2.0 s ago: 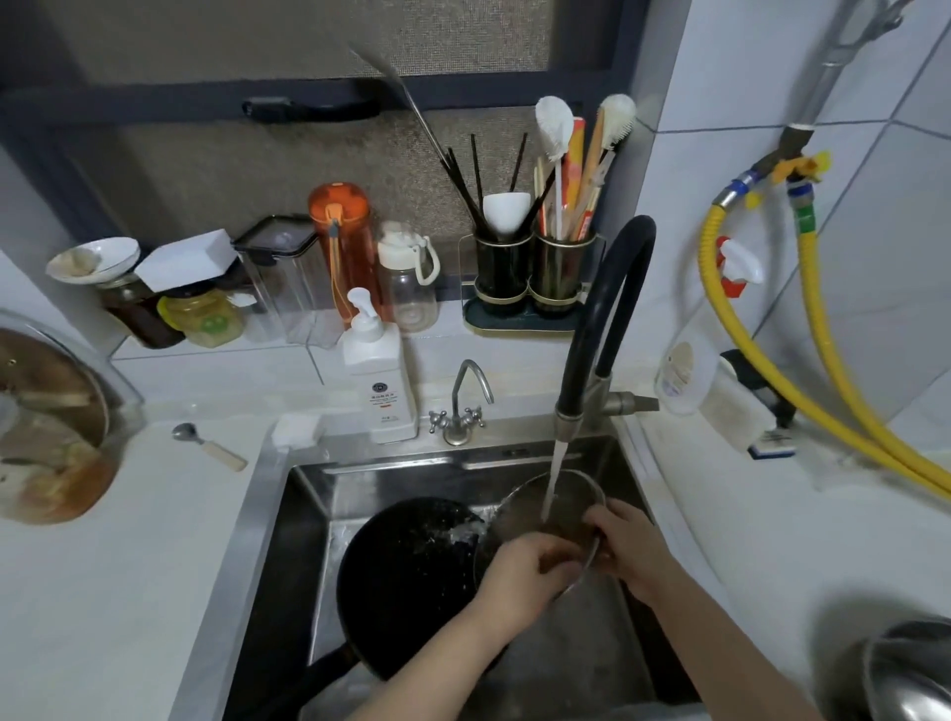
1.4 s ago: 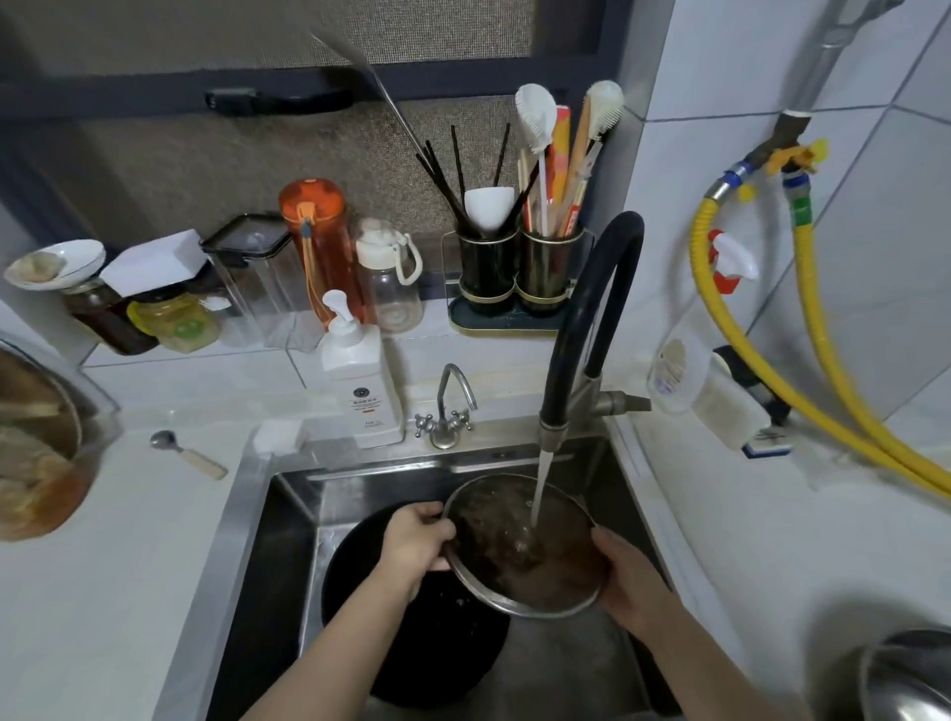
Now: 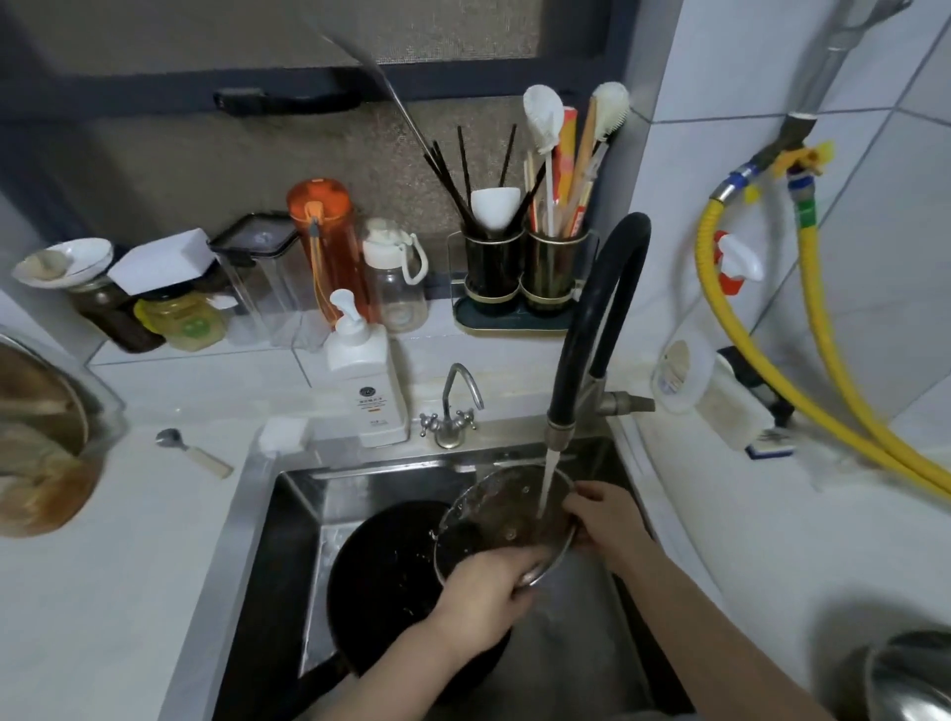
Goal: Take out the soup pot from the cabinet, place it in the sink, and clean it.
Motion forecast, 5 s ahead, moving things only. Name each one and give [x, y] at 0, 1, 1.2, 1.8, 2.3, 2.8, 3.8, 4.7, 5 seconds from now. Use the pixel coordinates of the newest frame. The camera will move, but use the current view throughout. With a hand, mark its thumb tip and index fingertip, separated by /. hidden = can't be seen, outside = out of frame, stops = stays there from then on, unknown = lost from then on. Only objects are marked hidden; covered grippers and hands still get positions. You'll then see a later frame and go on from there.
brown glass pot lid: [507, 526] [566, 518] [549, 502] [526, 515] [513, 529] [537, 561] outside outside [941, 705]
steel soup pot with black handles: [909, 681] [909, 681] [909, 681] [909, 681] [909, 681] [909, 681] [909, 681] outside [902, 714]
left hand: [546, 590]/[561, 548] [549, 470]/[555, 473] [515, 453]/[524, 462] [471, 478]/[492, 485] [460, 485]/[479, 492] [459, 550]/[476, 514] outside/[928, 697] outside/[877, 665] [850, 669]/[807, 605]
right hand: [560, 498]/[557, 490] [624, 455]/[635, 434] [626, 436]/[638, 409] [625, 430]/[634, 407] [523, 519]/[532, 496] [541, 552]/[565, 517] outside outside outside

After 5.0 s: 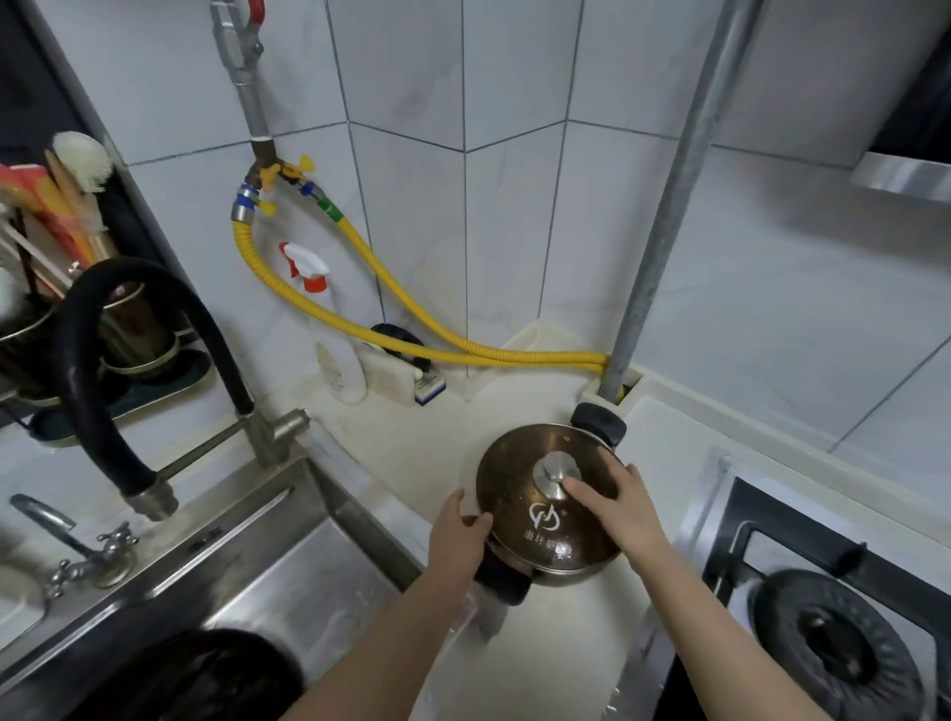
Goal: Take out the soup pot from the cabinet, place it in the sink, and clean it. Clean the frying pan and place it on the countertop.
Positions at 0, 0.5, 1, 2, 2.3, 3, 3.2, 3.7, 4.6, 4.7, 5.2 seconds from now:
brown glass pot lid: [548, 495] [471, 441] [454, 422] [462, 409] stops
steel soup pot with black handles: [548, 514] [472, 457] [456, 439] [473, 421] stops
black frying pan: [193, 679] [193, 679] [193, 679] [193, 679] outside outside outside [173, 694] [208, 575] [207, 576] [193, 572]
left hand: [489, 515]/[463, 490] [398, 469]/[379, 463] [371, 434]/[359, 426] outside outside outside outside outside/[89, 665] [125, 703]/[104, 688] [122, 709]/[106, 692] [111, 715]/[117, 692]
right hand: [564, 481]/[593, 448] [506, 442]/[510, 413] [487, 421]/[495, 393] outside/[230, 701] outside outside [225, 718]/[224, 695] [259, 566]/[252, 542] [311, 416]/[314, 417] [311, 416]/[316, 421] [324, 413]/[322, 401]

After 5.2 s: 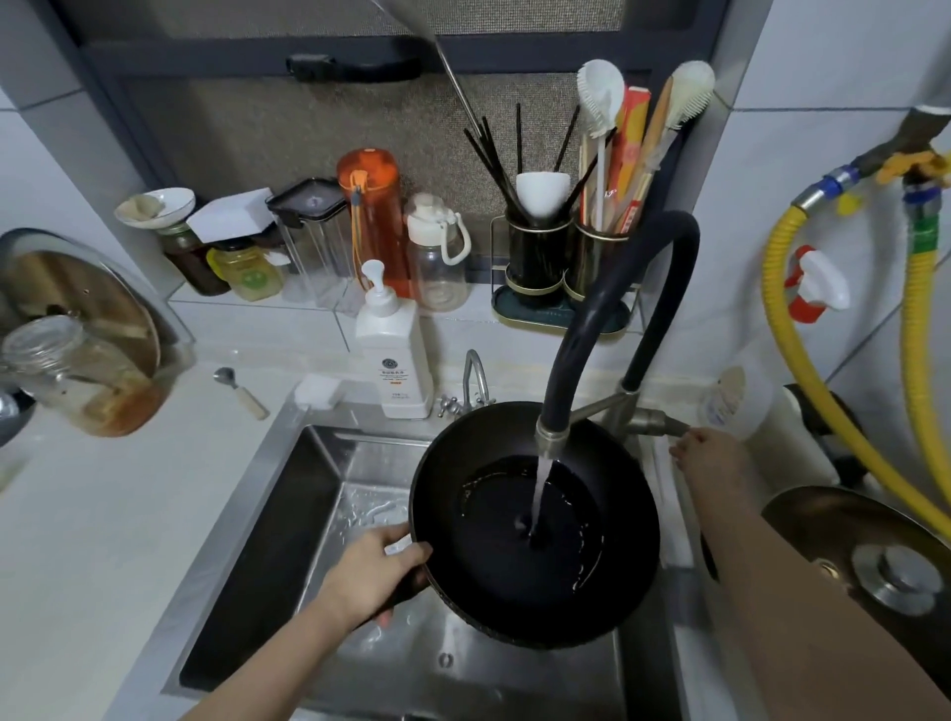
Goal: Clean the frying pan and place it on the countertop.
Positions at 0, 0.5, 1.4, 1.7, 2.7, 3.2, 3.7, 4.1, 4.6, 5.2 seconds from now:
black frying pan: [535, 523] [508, 534] [473, 598] [469, 579] [464, 550] [448, 559] [448, 548] [466, 555] [443, 567] [486, 544]
left hand: [426, 548]/[435, 530] [391, 555]/[404, 563] [371, 557]/[388, 529] [361, 579]/[376, 538] [364, 592]/[378, 552] [353, 518]/[353, 504] [345, 567]/[351, 514] [363, 525]/[373, 489] [344, 603]/[365, 549] [440, 531]/[443, 512]
right hand: [695, 446]/[698, 429] [608, 500]/[606, 500] [599, 609]/[602, 585] [586, 571]/[585, 536] [576, 542]/[568, 506] [555, 587]/[552, 563] [558, 563]/[569, 528] [567, 584]/[584, 561] [556, 534]/[551, 519] [502, 569]/[499, 549]

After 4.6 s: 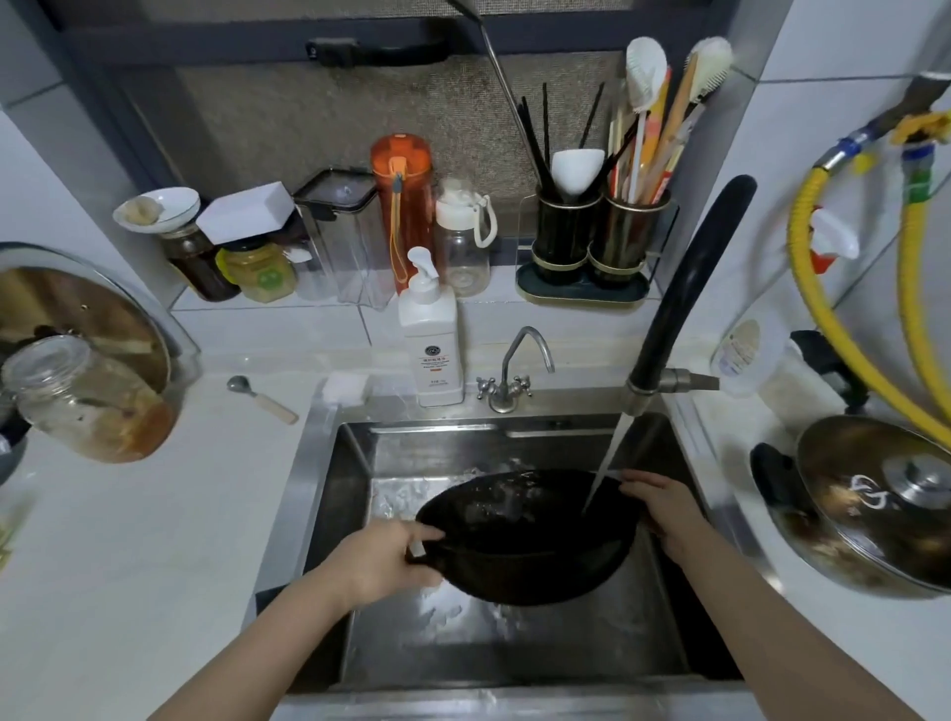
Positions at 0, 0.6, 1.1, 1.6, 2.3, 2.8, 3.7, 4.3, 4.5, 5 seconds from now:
black frying pan: [528, 535] [568, 507] [606, 501] [597, 490] [588, 526] [595, 538] [581, 539] [573, 538] [582, 533] [611, 483]
left hand: [449, 581]/[448, 531] [520, 503]/[514, 485] [556, 453]/[558, 442] [558, 448]/[540, 422] [632, 451]/[611, 461] [593, 425]/[587, 445] [533, 409]/[549, 440] [604, 438]/[582, 461] [608, 442]/[568, 476] [621, 471]/[605, 451]
right hand: [619, 491]/[612, 479] [590, 526]/[581, 510] [624, 463]/[625, 462] [613, 445]/[612, 460] [622, 450]/[601, 437] [592, 459]/[583, 437] [579, 465]/[573, 451] [608, 450]/[598, 427] [609, 456]/[599, 437] [615, 449]/[611, 442]

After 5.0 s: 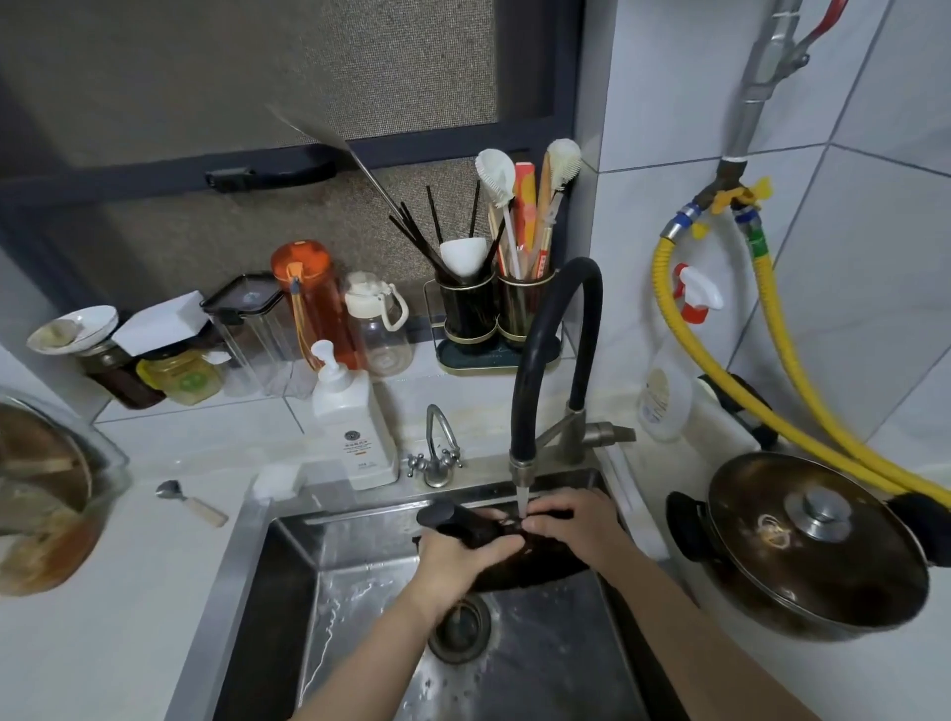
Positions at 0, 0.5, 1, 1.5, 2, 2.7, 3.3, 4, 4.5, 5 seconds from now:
black frying pan: [517, 556] [548, 560] [535, 527] [489, 589] [375, 680] [320, 697] [462, 701] outside outside outside
left hand: [521, 543]/[509, 522] [517, 532]/[516, 516] [498, 505]/[492, 484] [464, 552]/[458, 513] [302, 575]/[321, 582] [257, 676]/[267, 601] outside/[326, 689] outside outside outside
right hand: [520, 519]/[518, 511] [582, 478]/[578, 457] [596, 441]/[629, 422] [550, 557]/[548, 575] [440, 587]/[461, 564] [425, 607]/[443, 633] outside outside outside outside

